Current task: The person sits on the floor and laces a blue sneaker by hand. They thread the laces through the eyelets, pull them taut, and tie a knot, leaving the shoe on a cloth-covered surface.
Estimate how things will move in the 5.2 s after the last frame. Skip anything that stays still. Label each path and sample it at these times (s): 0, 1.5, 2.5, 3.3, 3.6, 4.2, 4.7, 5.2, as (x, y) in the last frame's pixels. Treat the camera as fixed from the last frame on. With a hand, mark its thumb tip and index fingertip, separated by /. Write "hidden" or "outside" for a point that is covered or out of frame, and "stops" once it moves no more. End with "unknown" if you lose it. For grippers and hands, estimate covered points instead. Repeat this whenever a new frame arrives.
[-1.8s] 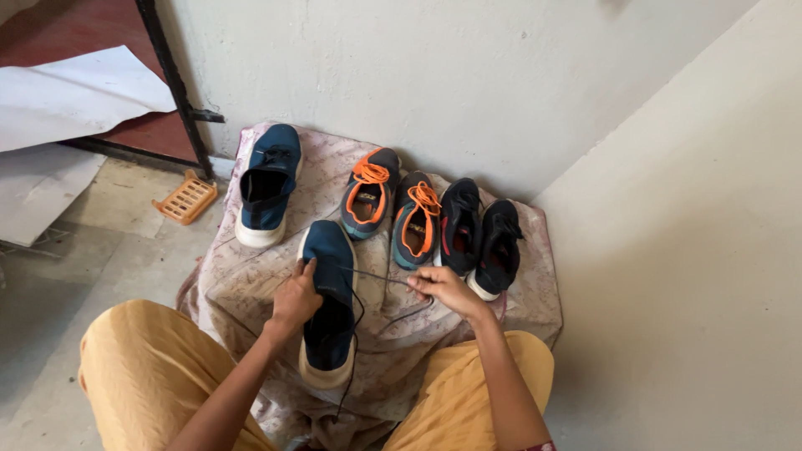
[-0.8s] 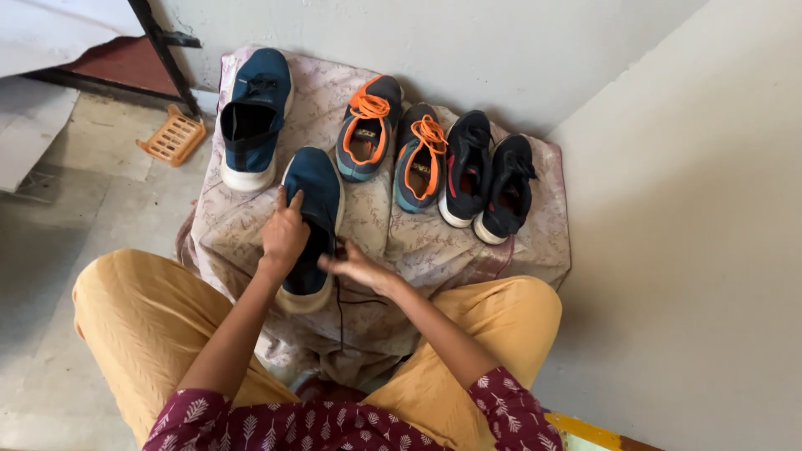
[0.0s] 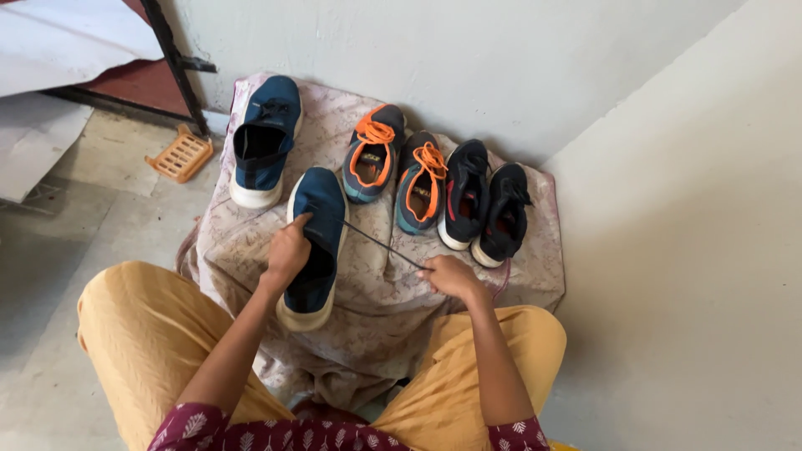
blue sneaker with white sole: (312, 247) (317, 266) (322, 260) (318, 251) (311, 252) (314, 252) (320, 251) (322, 252)
black shoelace: (391, 251) (403, 271) (409, 237) (396, 243) (393, 242) (381, 246) (378, 242) (375, 240)
left hand: (296, 238)/(308, 214) (311, 225)/(310, 209) (315, 233)/(296, 203) (326, 237)/(285, 210) (316, 254)/(296, 258) (323, 254)/(328, 251) (325, 259)/(327, 255) (328, 261)/(324, 257)
right hand: (417, 273)/(421, 279) (349, 243)/(353, 238) (516, 242)/(520, 238) (463, 242)/(460, 237) (420, 243)/(415, 238) (372, 245)/(375, 241) (348, 247)/(356, 250) (356, 250)/(353, 247)

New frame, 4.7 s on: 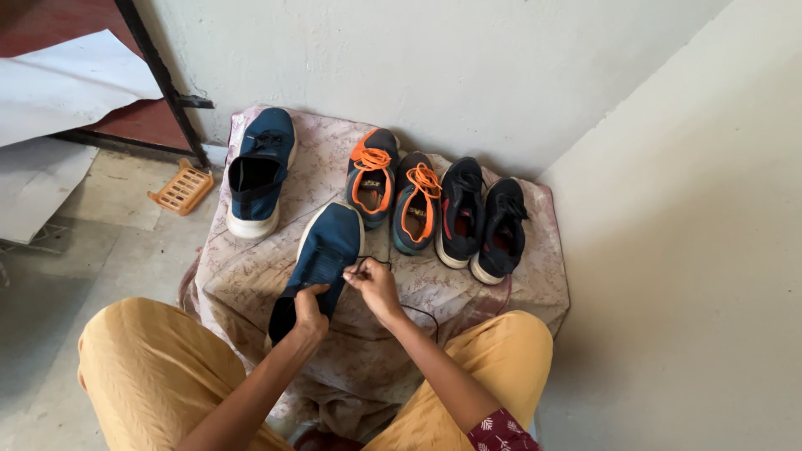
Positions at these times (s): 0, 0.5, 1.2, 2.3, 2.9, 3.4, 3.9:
right hand: (345, 272)/(353, 275) (355, 274)/(351, 271) (347, 273)/(347, 267) (344, 275)/(347, 271) (342, 285)/(340, 282) (339, 284)/(344, 282) (335, 285)/(336, 294)

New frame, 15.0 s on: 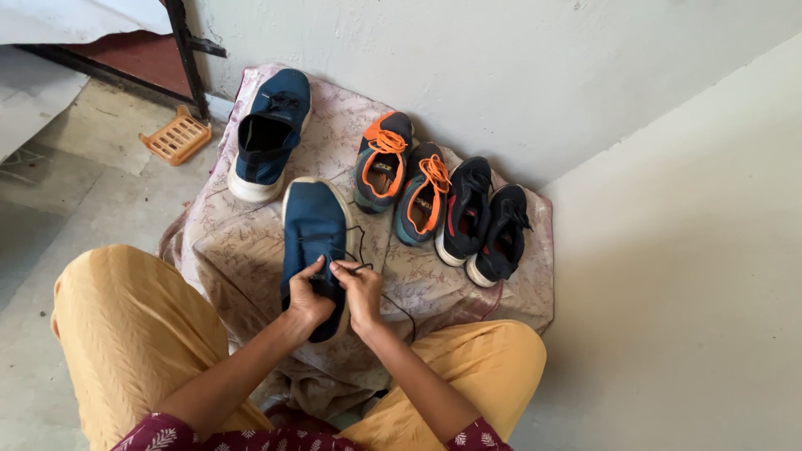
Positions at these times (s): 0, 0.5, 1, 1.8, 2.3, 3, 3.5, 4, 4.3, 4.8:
left hand: (321, 259)/(327, 259) (325, 264)/(336, 264) (327, 270)/(335, 261) (324, 286)/(333, 277) (312, 254)/(331, 259) (325, 256)/(336, 260) (324, 259)/(330, 259) (327, 262)/(334, 261) stops

